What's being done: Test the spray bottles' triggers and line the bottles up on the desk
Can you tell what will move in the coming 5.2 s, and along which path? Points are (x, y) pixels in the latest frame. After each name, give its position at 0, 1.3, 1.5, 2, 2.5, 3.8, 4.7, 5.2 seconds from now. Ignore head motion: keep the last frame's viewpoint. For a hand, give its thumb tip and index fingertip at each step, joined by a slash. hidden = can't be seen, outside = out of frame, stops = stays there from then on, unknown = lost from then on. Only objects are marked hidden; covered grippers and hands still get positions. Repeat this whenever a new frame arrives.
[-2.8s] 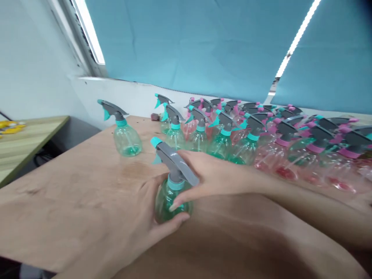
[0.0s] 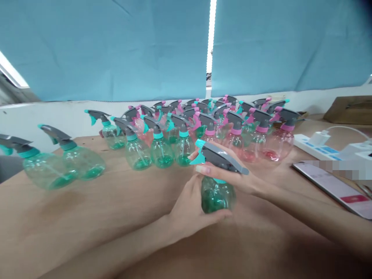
green spray bottle with grey head: (217, 188) (215, 172) (216, 172) (217, 175) (215, 175) (217, 177) stops
left hand: (232, 215)/(214, 169) (215, 217)/(207, 171) (215, 218)/(208, 175) (216, 219)/(206, 182) stops
right hand: (199, 171)/(199, 162) (203, 163)/(200, 160) (205, 161)/(207, 165) (207, 162)/(196, 159) (208, 168)/(197, 163) (209, 166)/(198, 166) (213, 171)/(206, 170) unknown

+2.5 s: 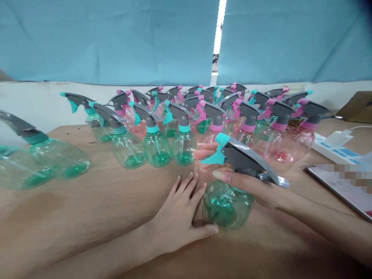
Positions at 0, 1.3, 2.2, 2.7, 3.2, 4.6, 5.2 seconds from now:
right hand: (217, 178)/(202, 170) (217, 175)/(202, 173) (220, 178)/(212, 178) unknown

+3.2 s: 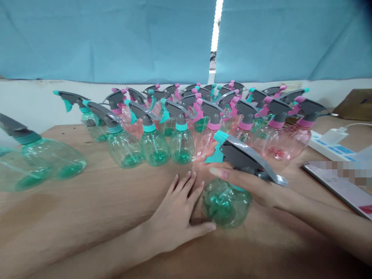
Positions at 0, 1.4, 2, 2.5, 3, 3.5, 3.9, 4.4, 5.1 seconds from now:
right hand: (218, 175)/(207, 168) (214, 173)/(203, 172) (218, 175)/(207, 166) (215, 172)/(205, 173) (213, 172)/(210, 177) (214, 177)/(201, 161) (215, 175)/(208, 177) (215, 174)/(209, 178) (215, 170)/(203, 167)

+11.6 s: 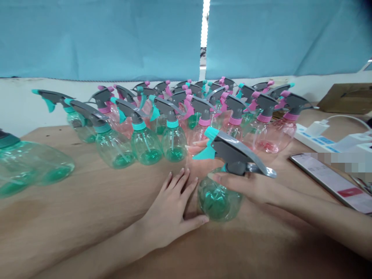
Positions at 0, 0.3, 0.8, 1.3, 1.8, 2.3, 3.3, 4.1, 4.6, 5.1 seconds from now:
green spray bottle with grey head: (221, 188) (222, 188) (219, 189) (219, 191) (164, 228) (43, 216) (74, 157) (77, 152) stops
green spray bottle with grey head: (112, 143) (112, 143) (112, 143) (112, 143) (112, 143) (112, 143) (112, 149) (114, 148) (98, 171) (142, 222)
left hand: (209, 221)/(198, 182) (209, 222)/(198, 183) (208, 221)/(204, 179) (225, 221)/(209, 172) (182, 252)/(163, 194) (72, 232)/(51, 201) (84, 171)/(60, 153) (63, 177)/(54, 162) (73, 234)/(87, 212) (150, 266)/(123, 201)
right hand: (212, 174)/(218, 180) (213, 173)/(218, 174) (199, 170)/(200, 178) unknown

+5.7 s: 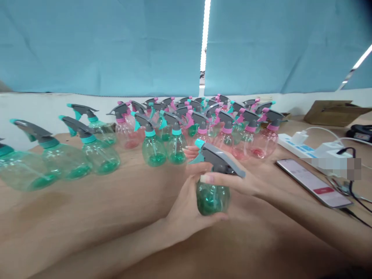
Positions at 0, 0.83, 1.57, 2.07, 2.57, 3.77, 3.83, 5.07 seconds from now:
left hand: (227, 217)/(213, 172) (202, 220)/(203, 188) (203, 215)/(200, 191) (203, 215)/(201, 191) (203, 215)/(202, 191) (203, 213)/(203, 189) (203, 213)/(203, 189) (203, 213)/(198, 186)
right hand: (200, 182)/(190, 155) (203, 172)/(193, 169) (208, 174)/(197, 177) unknown

